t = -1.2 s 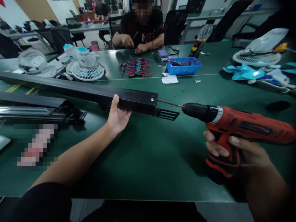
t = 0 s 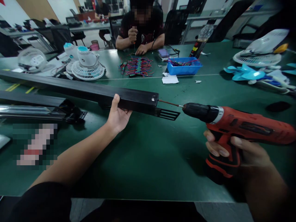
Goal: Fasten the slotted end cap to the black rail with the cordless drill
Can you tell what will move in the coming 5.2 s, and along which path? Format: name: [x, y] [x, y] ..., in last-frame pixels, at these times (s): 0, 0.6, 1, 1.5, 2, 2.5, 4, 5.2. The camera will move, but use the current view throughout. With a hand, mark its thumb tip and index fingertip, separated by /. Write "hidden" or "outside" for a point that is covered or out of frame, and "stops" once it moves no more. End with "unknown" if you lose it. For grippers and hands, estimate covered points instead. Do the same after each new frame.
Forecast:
right hand: [226, 136]/[208, 138] [226, 134]/[210, 132] [225, 134]/[210, 133] [223, 133]/[209, 136] [222, 132]/[205, 138] [224, 133]/[205, 137] [221, 141]/[209, 138] [220, 139]/[210, 134]

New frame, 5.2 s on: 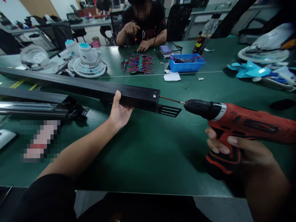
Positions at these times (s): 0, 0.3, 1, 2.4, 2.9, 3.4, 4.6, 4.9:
right hand: [221, 135]/[211, 131] [228, 136]/[211, 129] [221, 134]/[210, 128] [221, 134]/[211, 131] [223, 135]/[212, 131] [224, 134]/[211, 133] [224, 135]/[211, 132] [227, 135]/[213, 133]

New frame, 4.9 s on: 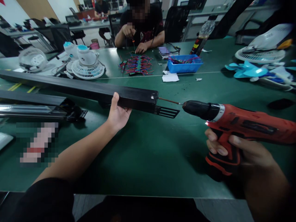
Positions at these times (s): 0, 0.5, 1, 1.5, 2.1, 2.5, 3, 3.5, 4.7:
right hand: [225, 136]/[211, 134] [224, 135]/[211, 137] [219, 134]/[201, 132] [214, 132]/[198, 130] [218, 135]/[201, 127] [219, 135]/[205, 134] [220, 136]/[211, 139] [218, 135]/[210, 135] [222, 135]/[208, 136]

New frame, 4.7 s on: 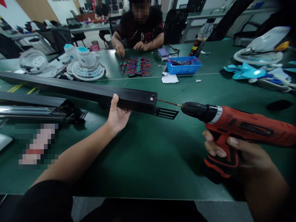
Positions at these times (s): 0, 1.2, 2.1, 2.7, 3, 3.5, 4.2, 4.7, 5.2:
right hand: [221, 136]/[207, 137] [227, 132]/[204, 133] [225, 133]/[209, 132] [222, 134]/[209, 132] [222, 132]/[209, 131] [221, 132]/[210, 130] [219, 131]/[207, 128] [223, 136]/[207, 129] [237, 140]/[212, 122]

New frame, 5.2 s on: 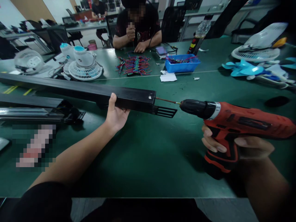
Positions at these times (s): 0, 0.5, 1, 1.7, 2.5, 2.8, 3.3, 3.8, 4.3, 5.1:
right hand: [236, 137]/[211, 120] [260, 145]/[196, 129] [256, 134]/[207, 124] [251, 136]/[211, 133] [247, 138]/[211, 142] [246, 140]/[211, 142] [245, 139]/[204, 136] [262, 138]/[206, 133] [255, 136]/[211, 135] [249, 139]/[206, 127]

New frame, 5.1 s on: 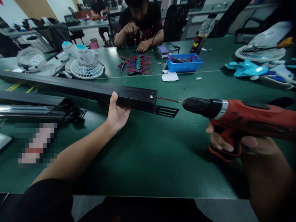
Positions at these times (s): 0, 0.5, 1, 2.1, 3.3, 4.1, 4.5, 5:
right hand: [252, 140]/[208, 128] [245, 137]/[213, 133] [246, 134]/[210, 131] [243, 134]/[210, 136] [228, 137]/[201, 122] [226, 133]/[199, 125] [232, 135]/[201, 129] [245, 135]/[215, 141]

